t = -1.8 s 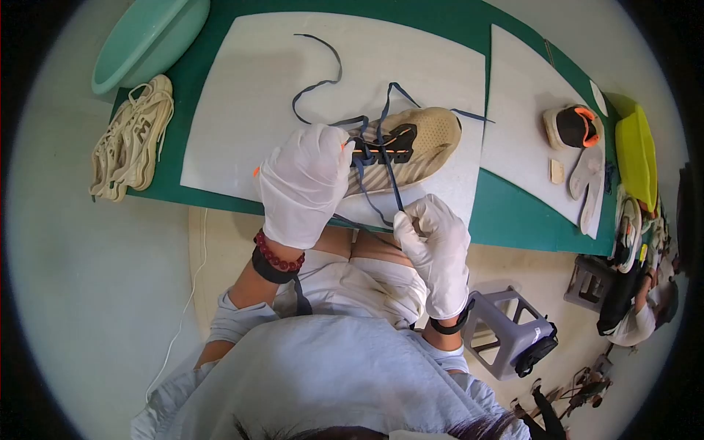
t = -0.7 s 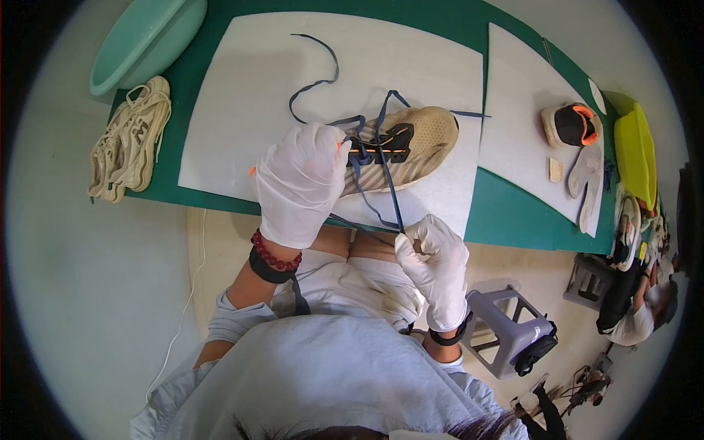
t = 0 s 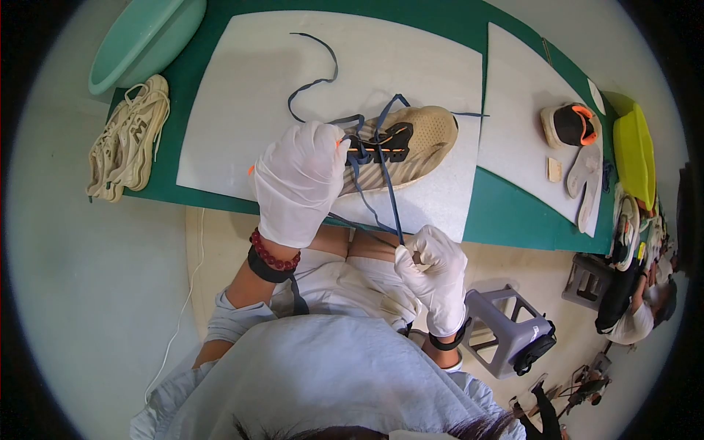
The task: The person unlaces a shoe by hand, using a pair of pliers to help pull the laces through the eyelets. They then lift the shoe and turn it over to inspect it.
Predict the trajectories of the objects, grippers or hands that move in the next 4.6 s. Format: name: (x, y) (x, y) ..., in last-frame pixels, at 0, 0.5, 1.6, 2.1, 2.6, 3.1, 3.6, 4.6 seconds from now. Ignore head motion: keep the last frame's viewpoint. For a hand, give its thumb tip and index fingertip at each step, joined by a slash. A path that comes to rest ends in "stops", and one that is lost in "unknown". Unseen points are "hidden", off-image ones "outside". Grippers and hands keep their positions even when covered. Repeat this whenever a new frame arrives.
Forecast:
right hand: (401, 247)/(414, 257) (398, 253)/(414, 263) (382, 161)/(396, 172) (386, 171)/(399, 185) (387, 176)/(399, 188) (389, 192)/(399, 204) (391, 202)/(403, 214) (425, 189)/(429, 188)

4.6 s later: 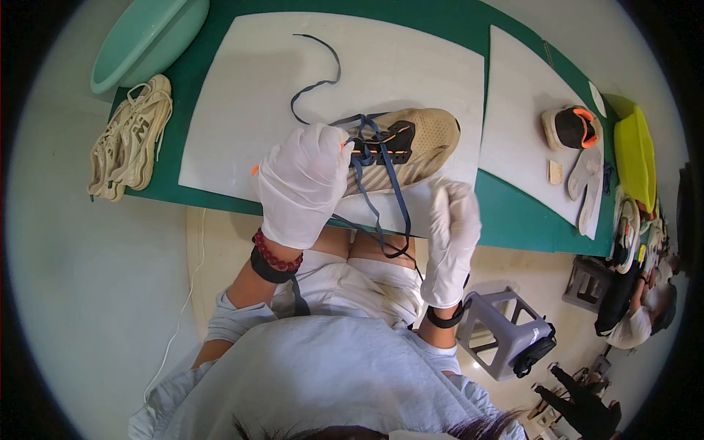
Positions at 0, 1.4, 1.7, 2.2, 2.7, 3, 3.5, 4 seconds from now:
right hand: (427, 191)/(431, 191) (387, 182)/(402, 184) (386, 189)/(403, 190) (388, 195)/(404, 197) (391, 202)/(404, 201) (393, 194)/(408, 187) (375, 157)/(395, 168) (377, 166)/(398, 177)

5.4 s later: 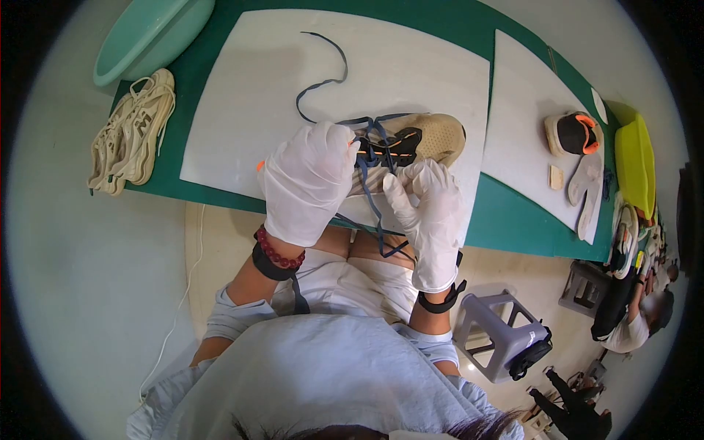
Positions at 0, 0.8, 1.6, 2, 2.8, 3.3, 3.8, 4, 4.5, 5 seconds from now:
right hand: (389, 177)/(405, 185) (388, 166)/(409, 173) (393, 181)/(406, 187) (393, 187)/(406, 192) (388, 193)/(402, 198) (385, 171)/(409, 162) (391, 171)/(402, 171) (392, 175)/(402, 176) (391, 183)/(402, 186) (392, 190)/(403, 191)

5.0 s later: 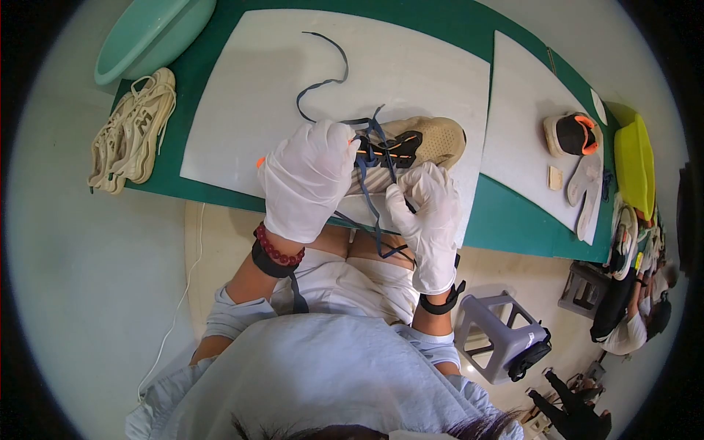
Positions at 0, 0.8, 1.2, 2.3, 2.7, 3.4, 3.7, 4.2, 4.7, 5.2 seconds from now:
right hand: (391, 189)/(402, 190) (391, 193)/(402, 195) (413, 164)/(423, 162) (386, 185)/(400, 189) (387, 188)/(401, 192) (387, 197)/(400, 200) (388, 204)/(400, 206) (429, 185)/(434, 192) (385, 169)/(399, 175) (386, 176)/(401, 181)

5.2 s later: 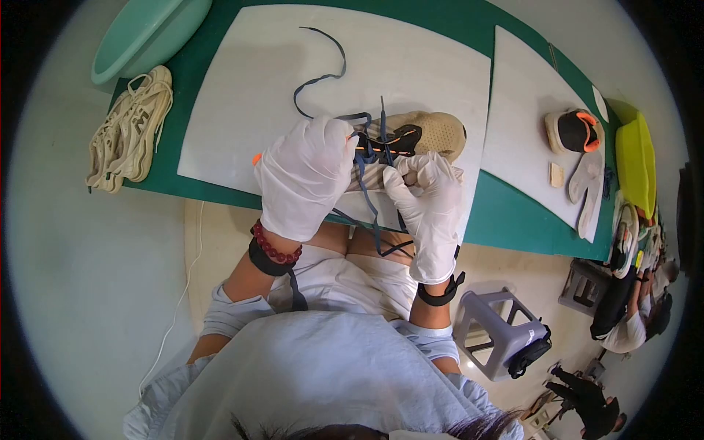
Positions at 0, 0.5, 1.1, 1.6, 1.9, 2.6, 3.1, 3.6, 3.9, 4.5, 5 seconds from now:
right hand: (385, 173)/(400, 177) (382, 184)/(399, 184) (385, 189)/(403, 191) (386, 194)/(403, 195) (388, 196)/(404, 198) (388, 201)/(404, 206) (389, 207)/(404, 208) (388, 209)/(404, 210) (386, 210)/(404, 218) (364, 208)/(380, 208) (376, 213)/(393, 218)

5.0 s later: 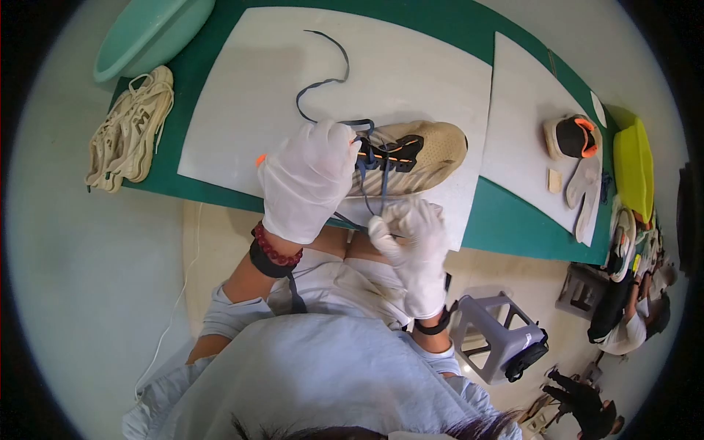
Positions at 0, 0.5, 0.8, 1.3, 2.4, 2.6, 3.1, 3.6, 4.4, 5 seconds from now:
dark blue shoelace: (385, 166) (364, 167) (365, 167) (366, 167) (370, 167) (368, 168) (368, 164) (366, 178) (366, 149) (374, 130)
left hand: (353, 142)/(344, 140) (353, 142)/(344, 139) (353, 143)/(344, 140) (354, 143)/(345, 142) (344, 155)/(340, 127) (332, 186)/(319, 153) (335, 199)/(331, 188) (332, 191)/(329, 184) (331, 188)/(324, 176) (334, 194)/(327, 180)
right hand: (377, 218)/(394, 223) (461, 213)/(470, 225) (452, 225)/(460, 231) (449, 206)/(456, 210) (387, 211)/(405, 201) (400, 228)/(409, 216) (434, 269)/(448, 239) (365, 224)/(376, 227) (624, 257)/(617, 237) unknown

